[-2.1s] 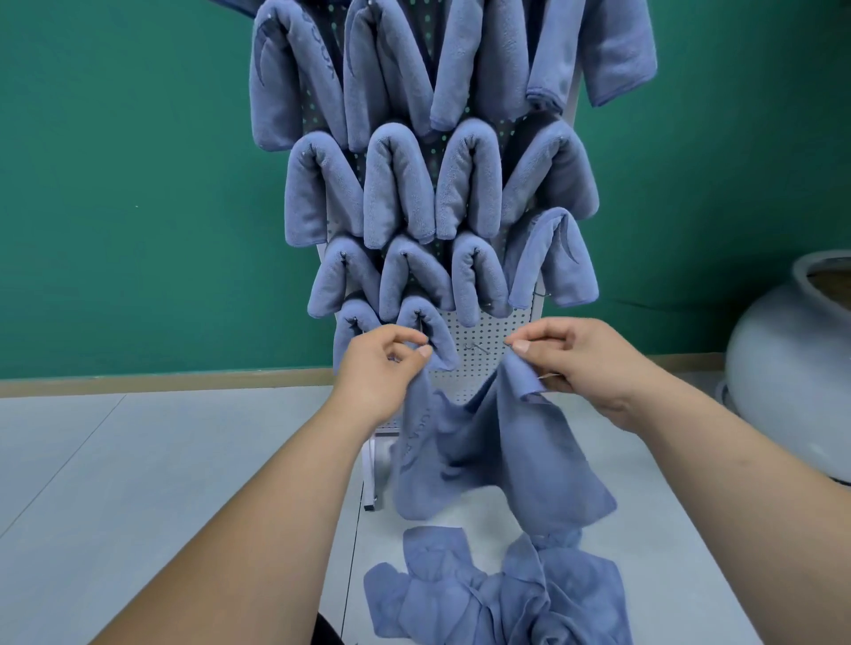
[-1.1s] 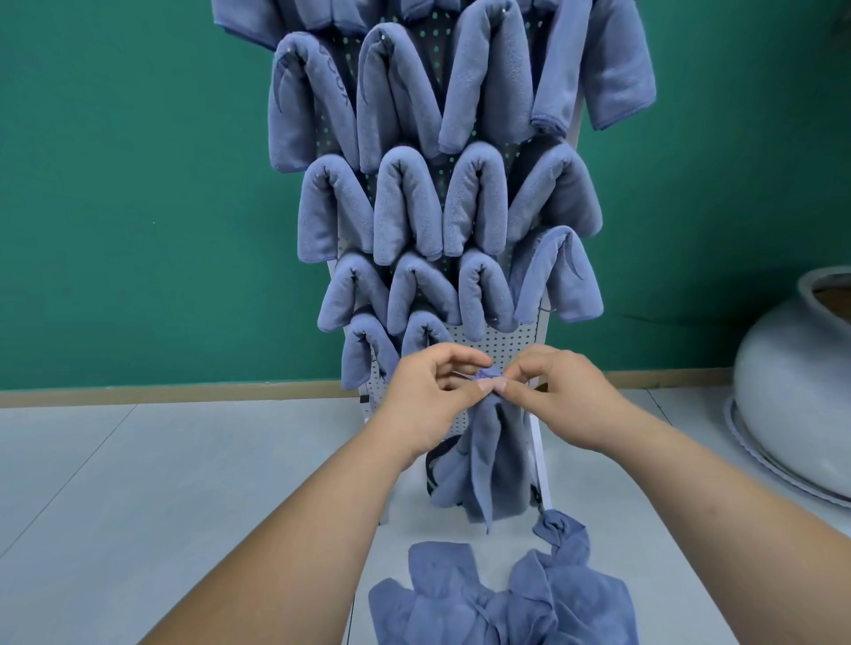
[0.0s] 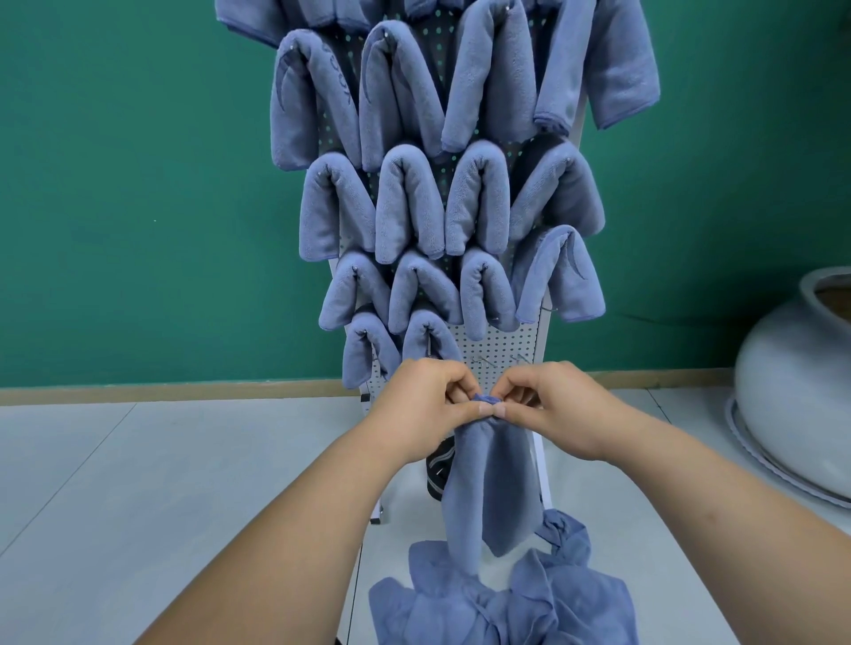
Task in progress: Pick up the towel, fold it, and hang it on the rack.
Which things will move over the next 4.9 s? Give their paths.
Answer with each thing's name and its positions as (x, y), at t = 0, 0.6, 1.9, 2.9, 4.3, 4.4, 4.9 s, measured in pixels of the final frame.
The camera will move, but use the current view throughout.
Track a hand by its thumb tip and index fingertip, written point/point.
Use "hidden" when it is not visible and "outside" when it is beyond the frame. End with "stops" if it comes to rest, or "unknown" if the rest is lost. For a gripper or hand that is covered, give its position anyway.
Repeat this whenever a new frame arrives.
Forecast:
blue towel: (492, 481) (479, 456) (491, 403) (493, 420) (482, 424) (485, 427) (515, 466)
left hand: (494, 408)/(476, 403) (392, 353)/(391, 357) (359, 343)/(361, 355) (479, 362)/(481, 362) (449, 385)/(443, 382) (450, 391)/(441, 389) (466, 416)/(462, 397)
right hand: (495, 410)/(496, 411) (555, 423)/(566, 422) (613, 345)/(611, 355) (505, 361)/(501, 356) (554, 392)/(559, 398) (554, 391)/(556, 397) (513, 382)/(509, 382)

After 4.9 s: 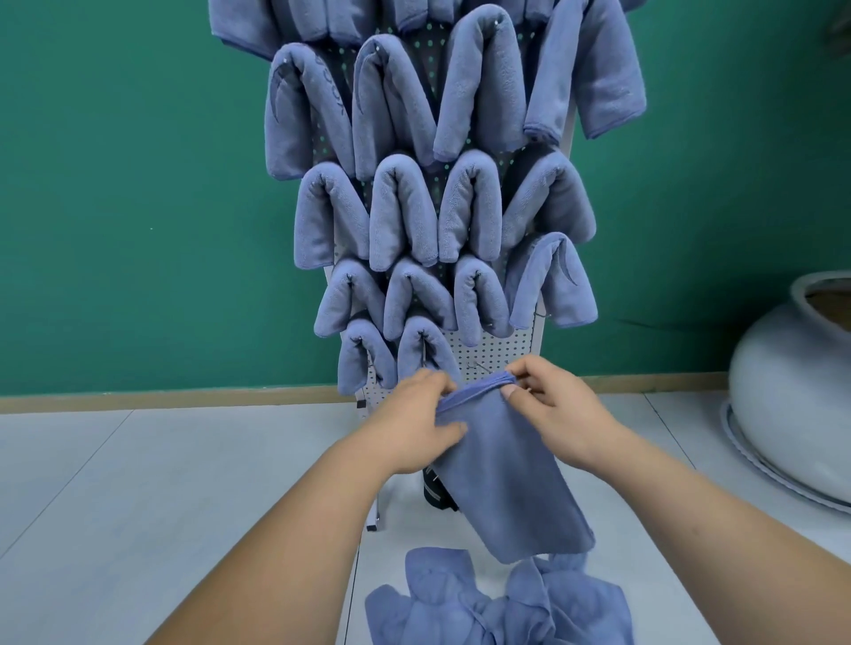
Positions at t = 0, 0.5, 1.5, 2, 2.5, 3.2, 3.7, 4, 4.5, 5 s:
blue towel: (508, 472) (467, 471) (486, 376) (488, 408) (488, 400) (491, 392) (483, 377) (479, 379) (480, 337) (493, 321)
left hand: (460, 422)/(455, 403) (485, 381)/(487, 383) (355, 323)/(367, 348) (377, 375)/(379, 351) (407, 405)/(413, 395) (404, 367)/(386, 369) (472, 389)/(458, 377) (479, 394)/(475, 368) (470, 375)/(478, 338) (479, 350)/(484, 311)
right hand: (505, 388)/(502, 388) (488, 426)/(485, 392) (578, 320)/(585, 346) (581, 363)/(575, 341) (575, 401)/(564, 390) (573, 374)/(584, 372) (498, 404)/(505, 379) (502, 391)/(490, 367) (495, 345)/(485, 328) (507, 324)/(497, 306)

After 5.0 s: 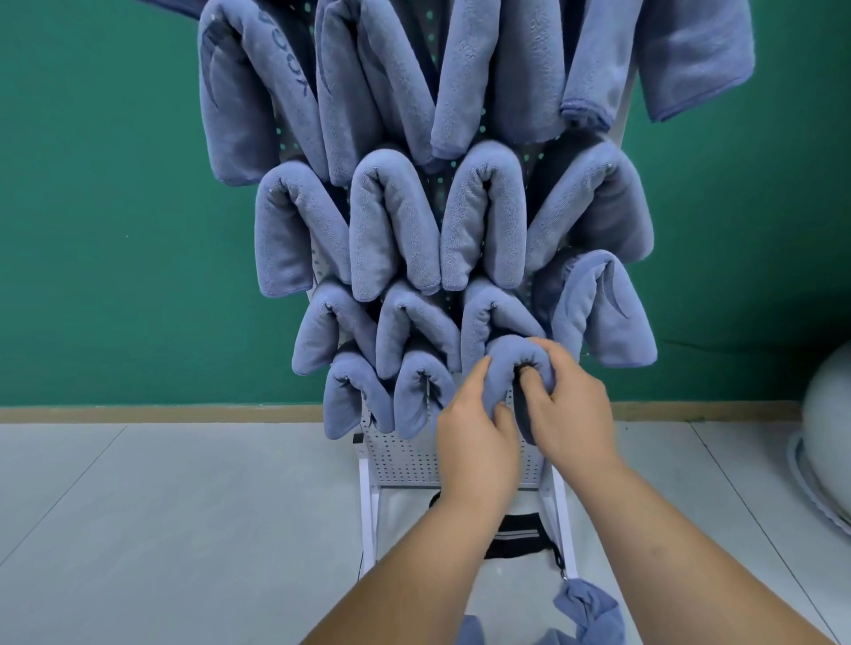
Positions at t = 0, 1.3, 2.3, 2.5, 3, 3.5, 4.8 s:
blue towel: (513, 366) (502, 385) stops
blue towel with Yoga Fitness print: hidden hidden outside outside outside outside (516, 584)
left hand: (494, 403)/(501, 352) (486, 455)/(479, 436) outside outside outside (494, 555)/(491, 568) (389, 430)/(398, 430)
right hand: (532, 370)/(519, 346) (515, 448)/(534, 396) outside outside outside (523, 613)/(524, 606) (606, 473)/(588, 481)

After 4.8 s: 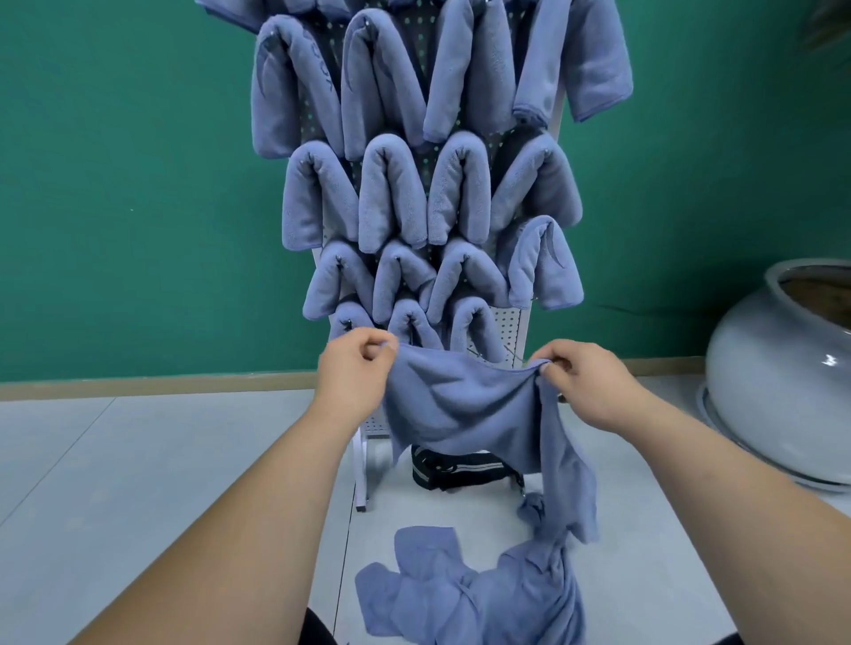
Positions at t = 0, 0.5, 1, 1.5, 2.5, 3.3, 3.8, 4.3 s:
blue towel with Yoga Fitness print: (485, 412) (456, 476) (474, 411) (493, 469) (495, 460) (490, 459) (482, 446) (450, 405)
left hand: (392, 345)/(398, 344) (477, 367)/(483, 371) (413, 348)/(415, 339) (458, 366)/(462, 369) (454, 362)/(453, 346) (474, 373)/(481, 365) (439, 347)/(442, 351) (357, 333)/(359, 336)
right hand: (546, 367)/(534, 372) (490, 380)/(491, 382) (518, 372)/(524, 381) (502, 387)/(507, 390) (492, 373)/(494, 376) (499, 383)/(507, 389) (508, 397)/(511, 384) (540, 391)/(556, 396)

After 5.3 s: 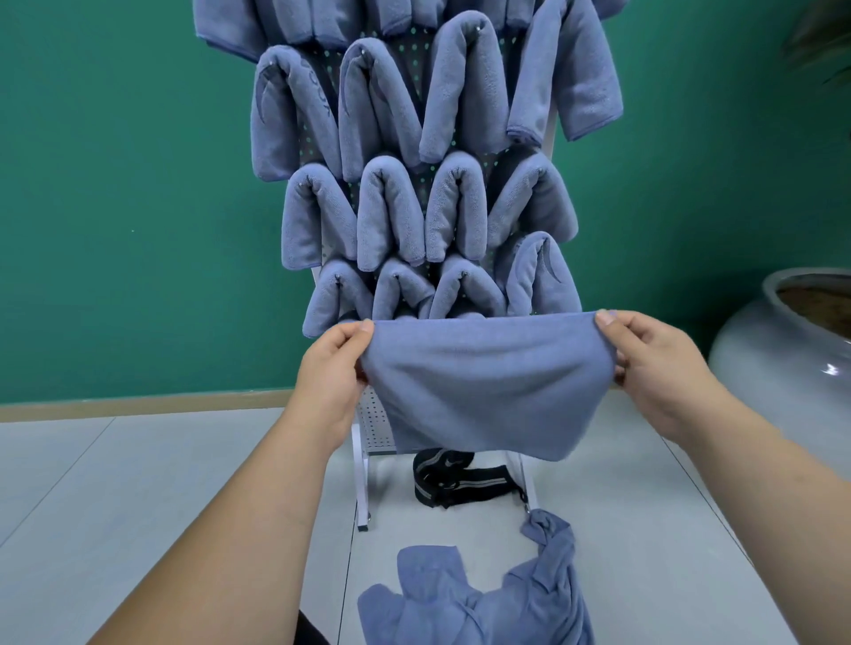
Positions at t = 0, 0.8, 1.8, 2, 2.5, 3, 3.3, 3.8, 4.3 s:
blue towel with Yoga Fitness print: (487, 382) (486, 424) (509, 450) (469, 455) (497, 450) (487, 475) (453, 482) (460, 413) (477, 368)
left hand: (371, 328)/(380, 332) (477, 377)/(472, 375) (433, 397)/(432, 395) (442, 400)/(441, 394) (443, 402)/(432, 389) (472, 410)/(464, 407) (484, 394)/(483, 395) (382, 333)/(387, 328) (354, 325)/(361, 339)
right hand: (599, 314)/(583, 325) (495, 373)/(494, 372) (520, 369)/(516, 369) (530, 392)/(532, 395) (530, 380)/(527, 380) (474, 404)/(475, 394) (479, 442)/(472, 407) (541, 458)/(555, 454) (585, 331)/(572, 341)

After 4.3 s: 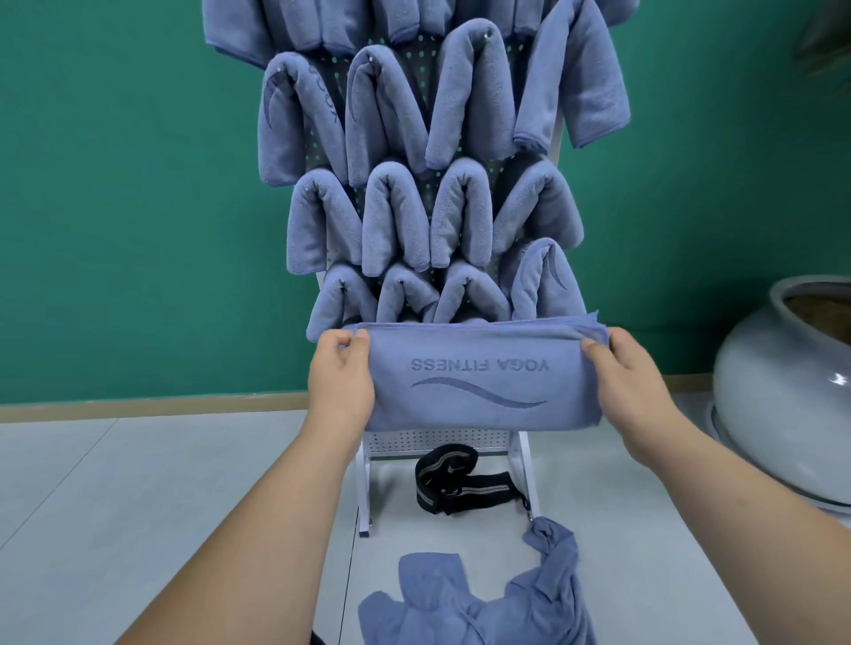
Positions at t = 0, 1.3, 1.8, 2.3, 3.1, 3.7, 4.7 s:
blue towel with Yoga Fitness print: (481, 375) (494, 396) (493, 404) (491, 380) (564, 347) (536, 309) (530, 343)
left hand: (358, 330)/(365, 345) (408, 378)/(401, 383) (408, 381)/(391, 388) (479, 394)/(470, 369) (552, 364)/(556, 334) (520, 336)/(499, 291) (529, 381)/(526, 360)
right hand: (591, 339)/(577, 349) (573, 387)/(579, 392) (569, 389)/(586, 390) (499, 382)/(520, 375) (581, 354)/(576, 338) (561, 311)/(554, 293) (542, 365)/(542, 341)

